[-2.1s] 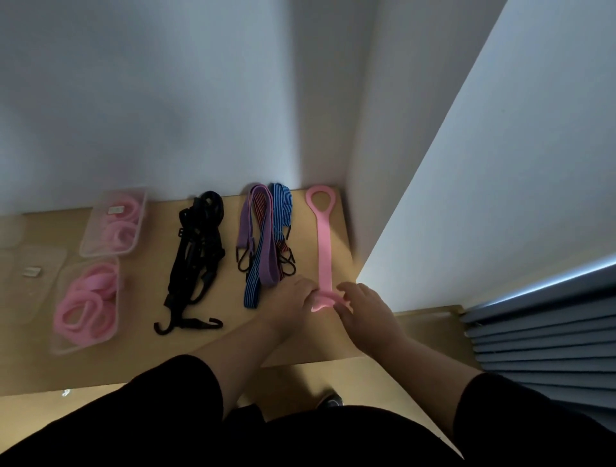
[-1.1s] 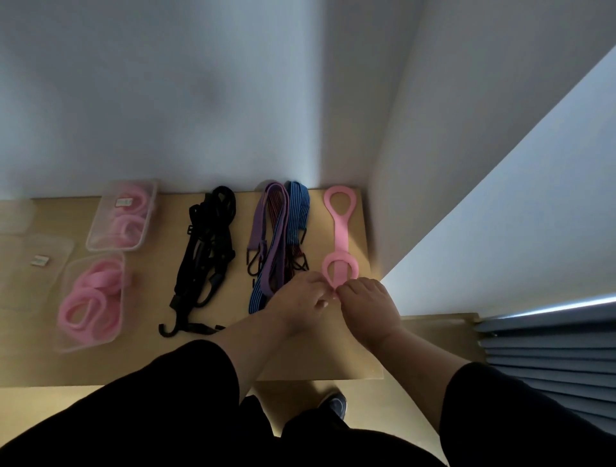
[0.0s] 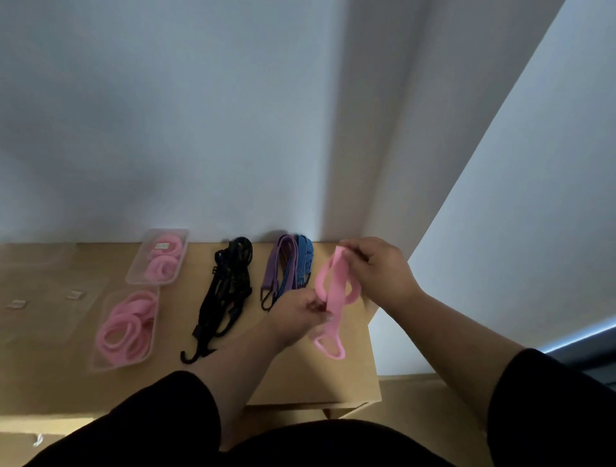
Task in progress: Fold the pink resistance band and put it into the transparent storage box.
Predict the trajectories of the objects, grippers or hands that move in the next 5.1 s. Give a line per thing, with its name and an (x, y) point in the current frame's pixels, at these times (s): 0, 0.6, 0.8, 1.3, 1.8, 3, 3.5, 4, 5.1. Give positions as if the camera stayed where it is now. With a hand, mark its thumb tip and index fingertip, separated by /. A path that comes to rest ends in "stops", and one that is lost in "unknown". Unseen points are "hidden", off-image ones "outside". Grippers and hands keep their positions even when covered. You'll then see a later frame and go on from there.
pink figure-eight resistance band: (336, 294) (333, 302) (330, 306) (324, 279) (340, 290) (323, 280) (320, 282) (289, 291) (97, 318)
left hand: (329, 317)/(331, 314) (328, 294)/(331, 271) (329, 292)/(331, 277) (314, 255)/(312, 245) (330, 280)/(336, 280) (317, 279)/(318, 262) (319, 286)/(324, 265) (294, 296)/(286, 273) (100, 331)/(102, 322)
right hand: (348, 252)/(337, 248) (334, 303)/(330, 301) (326, 308)/(320, 309) (343, 292)/(325, 298) (341, 292)/(332, 286) (336, 290)/(344, 282) (342, 289)/(343, 280) (312, 282)/(315, 277) (107, 312)/(95, 308)

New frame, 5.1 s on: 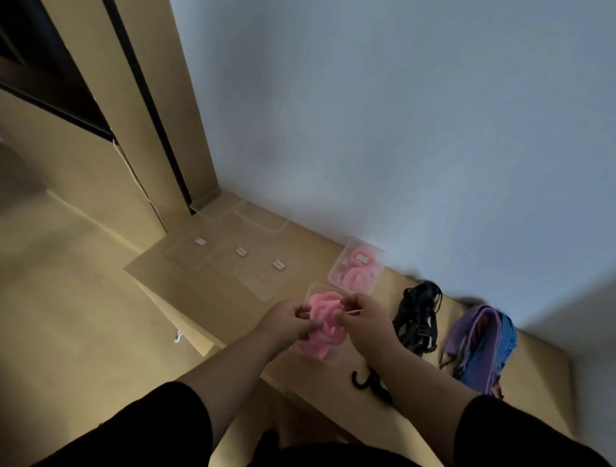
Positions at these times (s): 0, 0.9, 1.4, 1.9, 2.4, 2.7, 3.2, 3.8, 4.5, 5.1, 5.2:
pink figure-eight resistance band: (326, 314) (313, 288) (319, 298) (324, 298) (315, 300) (312, 294) (308, 292) (309, 296) (312, 298) stops
transparent lid with label: (271, 272) (271, 272) (271, 272) (271, 272) (271, 272) (269, 274) (266, 291) (279, 304) (282, 290) (302, 317) (306, 317)
left hand: (322, 325)/(320, 314) (318, 293)/(314, 296) (318, 315)/(322, 305) (317, 314)/(325, 301) (298, 304)/(301, 299) (269, 296)/(266, 296) (276, 310)/(268, 309) (260, 306)/(250, 294) (260, 285)/(263, 288) (292, 321)/(282, 318) (295, 318)/(285, 316)
right hand: (338, 314)/(336, 309) (324, 298)/(324, 295) (319, 320)/(325, 318) (316, 341)/(332, 331) (310, 338)/(329, 326) (308, 329)/(324, 298) (303, 328)/(324, 298) (306, 330)/(324, 300) (306, 330)/(324, 300) (318, 334)/(325, 299) (313, 330)/(326, 298)

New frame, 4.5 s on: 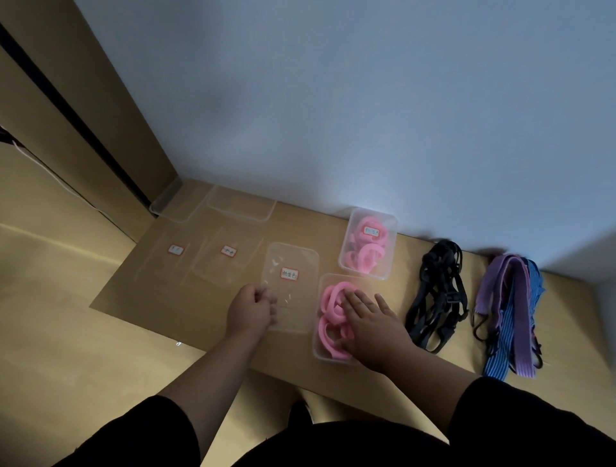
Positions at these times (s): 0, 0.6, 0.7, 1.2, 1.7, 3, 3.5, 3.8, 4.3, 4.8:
transparent lid with label: (289, 288) (322, 316) (325, 314) (345, 313) (341, 319) (341, 319) (345, 320) (344, 320) (345, 324) (344, 325)
left hand: (265, 291)/(269, 294) (313, 326)/(301, 325) (316, 323)/(303, 321) (337, 313)/(326, 312) (334, 320)/(320, 326) (324, 317)/(317, 328) (328, 317)/(320, 314) (330, 323)/(319, 301) (329, 285)/(329, 276) (332, 293)/(328, 277)
right hand: (332, 332)/(341, 291) (345, 331)/(343, 289) (339, 331)/(344, 288) (380, 330)/(381, 284) (337, 305)/(340, 282) (323, 309)/(333, 275) (327, 311)/(340, 285) (331, 313)/(340, 287) (335, 315)/(338, 286) (336, 319)/(340, 289)

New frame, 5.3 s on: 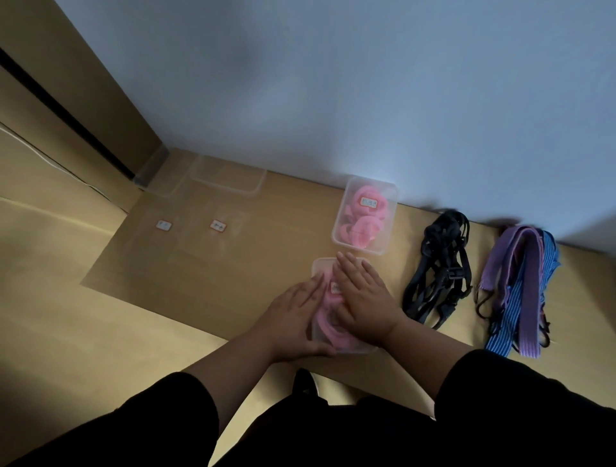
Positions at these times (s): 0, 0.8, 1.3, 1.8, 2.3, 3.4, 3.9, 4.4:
pink figure-eight resistance band: (330, 287) (330, 287) (330, 287) (341, 284) (312, 268) (319, 200) (326, 192) (326, 193)
transparent storage box with pink bands: (339, 308) (339, 308) (339, 308) (341, 306) (312, 289) (315, 217) (323, 207) (320, 206)
transparent lid with label: (339, 305) (340, 305) (342, 307) (344, 307) (311, 288) (313, 212) (322, 204) (320, 204)
left hand: (335, 349)/(325, 278) (341, 348)/(325, 274) (339, 340)/(338, 285) (350, 353)/(336, 291) (316, 333)/(305, 274) (305, 243)/(311, 200) (311, 237)/(317, 195) (241, 204)/(251, 192)
right hand: (331, 301)/(337, 268) (338, 349)/(356, 284) (349, 342)/(358, 281) (356, 354)/(358, 282) (326, 330)/(322, 283) (299, 240)/(317, 212) (303, 234)/(326, 204) (271, 229)/(280, 191)

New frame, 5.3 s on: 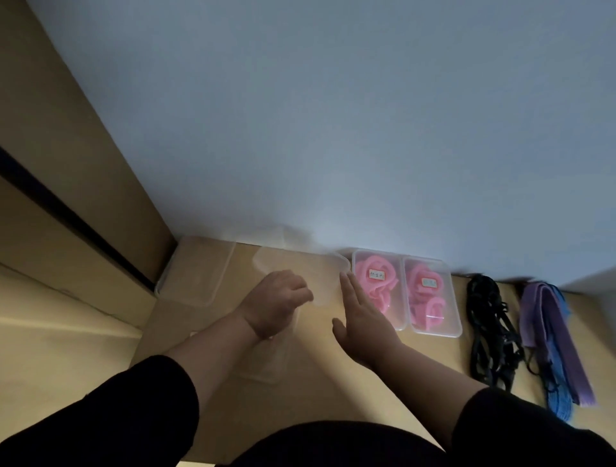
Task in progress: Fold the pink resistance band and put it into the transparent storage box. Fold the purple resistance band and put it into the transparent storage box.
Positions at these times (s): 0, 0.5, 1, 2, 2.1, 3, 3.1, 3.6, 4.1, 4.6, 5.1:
empty transparent storage box: (300, 272) (382, 310) (443, 364) (458, 396) (456, 385) stops
purple striped resistance band with hooks: (552, 335) (552, 335) (552, 335) (552, 335) (552, 335) (552, 335) (555, 335) (586, 334) outside outside outside
left hand: (295, 299)/(307, 300) (363, 338)/(378, 349) (413, 379)/(428, 395) (513, 447)/(483, 402) (541, 451)/(502, 398) (589, 383)/(580, 381) (604, 396)/(591, 387) outside outside outside outside
right hand: (333, 315)/(344, 269) (416, 350)/(420, 307) (492, 439)/(477, 430) (536, 465)/(503, 417) (555, 461)/(522, 412) (610, 404)/(594, 384) (612, 405)/(595, 384) outside outside outside outside

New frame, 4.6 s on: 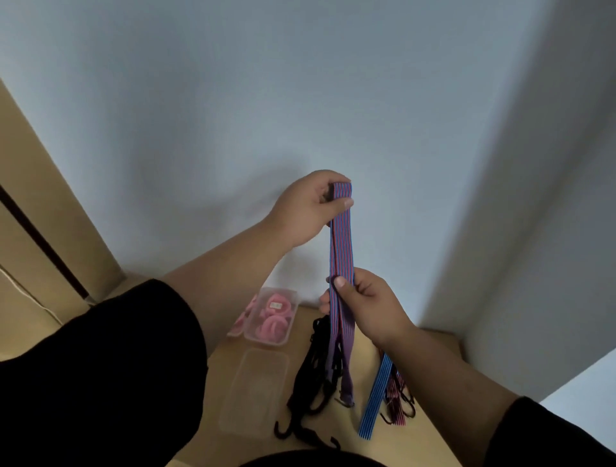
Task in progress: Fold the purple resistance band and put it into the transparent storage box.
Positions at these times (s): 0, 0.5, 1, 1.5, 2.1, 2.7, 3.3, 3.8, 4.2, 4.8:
purple striped resistance band with hooks: (342, 284) (289, 285) (242, 347) (227, 359) (257, 318) (265, 322) (297, 266) (294, 263) (271, 251) (277, 254)
left hand: (347, 202)/(348, 185) (261, 276)/(273, 287) (180, 439)/(192, 439) (156, 405)/(154, 404) (219, 284)/(222, 280) (181, 314)/(175, 310) (202, 192)/(206, 133) (218, 186)/(223, 179) (211, 139)/(216, 150) (225, 192)/(240, 193)
right hand: (337, 277)/(330, 286) (271, 248)/(264, 262) (217, 258)/(211, 269) (186, 357)/(178, 365) (245, 309)/(236, 233) (272, 273)/(256, 258) (272, 214)/(263, 223) (227, 201)/(225, 234) (193, 213)/(182, 209) (203, 193)/(187, 185)

